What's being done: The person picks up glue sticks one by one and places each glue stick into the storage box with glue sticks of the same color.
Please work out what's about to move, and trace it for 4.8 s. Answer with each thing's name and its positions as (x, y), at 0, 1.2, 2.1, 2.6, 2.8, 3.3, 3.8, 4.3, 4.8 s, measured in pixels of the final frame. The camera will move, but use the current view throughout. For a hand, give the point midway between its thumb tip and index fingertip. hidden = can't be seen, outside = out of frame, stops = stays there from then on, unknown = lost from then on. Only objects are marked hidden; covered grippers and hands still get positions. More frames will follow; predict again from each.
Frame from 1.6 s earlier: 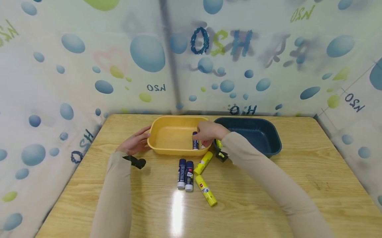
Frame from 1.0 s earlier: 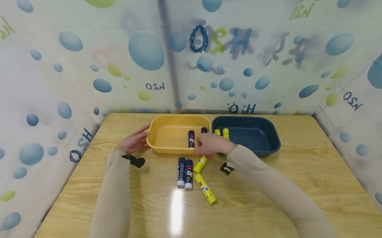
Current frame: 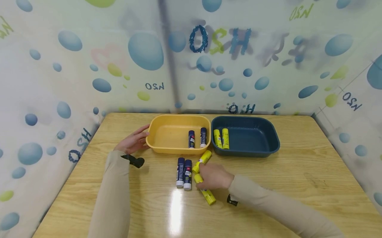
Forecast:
yellow glue stick: (205, 189) (207, 186) (211, 175) (216, 170) (218, 166) (225, 158) (232, 149) (234, 139) (235, 133)
right hand: (196, 182) (196, 183) (201, 172) (206, 165) (209, 162) (217, 153) (224, 144) (226, 134) (227, 130)

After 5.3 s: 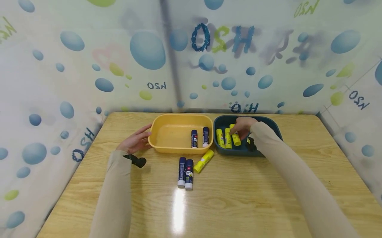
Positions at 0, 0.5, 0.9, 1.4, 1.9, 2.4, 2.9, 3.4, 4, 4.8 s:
yellow glue stick: (204, 161) (204, 161) (204, 161) (204, 161) (204, 161) (204, 161) (202, 166) (206, 168) (214, 176) (232, 172)
right hand: (229, 130) (227, 135) (230, 134) (225, 140) (213, 151) (199, 167) (196, 167) (200, 170) (208, 178) (228, 173)

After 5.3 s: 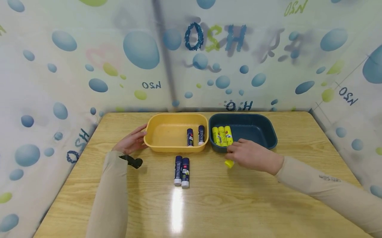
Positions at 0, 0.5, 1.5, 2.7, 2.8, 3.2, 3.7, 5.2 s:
yellow glue stick: (233, 157) (240, 143) (239, 137) stops
right hand: (229, 160) (236, 148) (235, 144) (227, 138) (226, 139) (220, 149) (204, 166) (181, 175)

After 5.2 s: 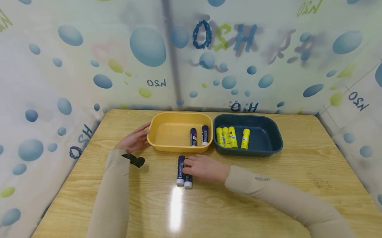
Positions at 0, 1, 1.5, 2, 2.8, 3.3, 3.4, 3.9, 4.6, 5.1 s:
dark blue glue stick: (188, 175) (194, 177) (195, 179) (200, 179) (202, 171) (199, 162) (199, 159) (195, 140) (192, 133) (191, 135)
right hand: (183, 175) (188, 178) (191, 178) (196, 179) (198, 174) (197, 165) (197, 161) (192, 140) (187, 132) (185, 134)

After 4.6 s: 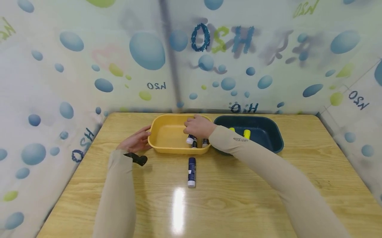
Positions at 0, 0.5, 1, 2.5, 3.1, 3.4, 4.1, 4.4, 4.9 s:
dark blue glue stick: (193, 134) (191, 137) (185, 139) (186, 135) stops
dark blue glue stick: (192, 172) (192, 172) (192, 172) (192, 172) (187, 171) (188, 171) (189, 170) (189, 169) (182, 162)
right hand: (187, 133) (186, 136) (180, 138) (181, 162) (182, 174) (183, 176) (184, 177) (184, 176) (178, 169)

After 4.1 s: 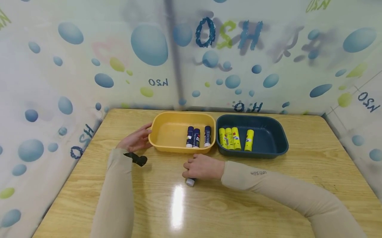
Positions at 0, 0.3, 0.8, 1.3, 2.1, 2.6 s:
dark blue glue stick: (192, 174) (192, 173) (185, 167) (184, 154) (183, 139) (182, 134)
right hand: (185, 177) (185, 176) (179, 169) (178, 156) (178, 142) (178, 137)

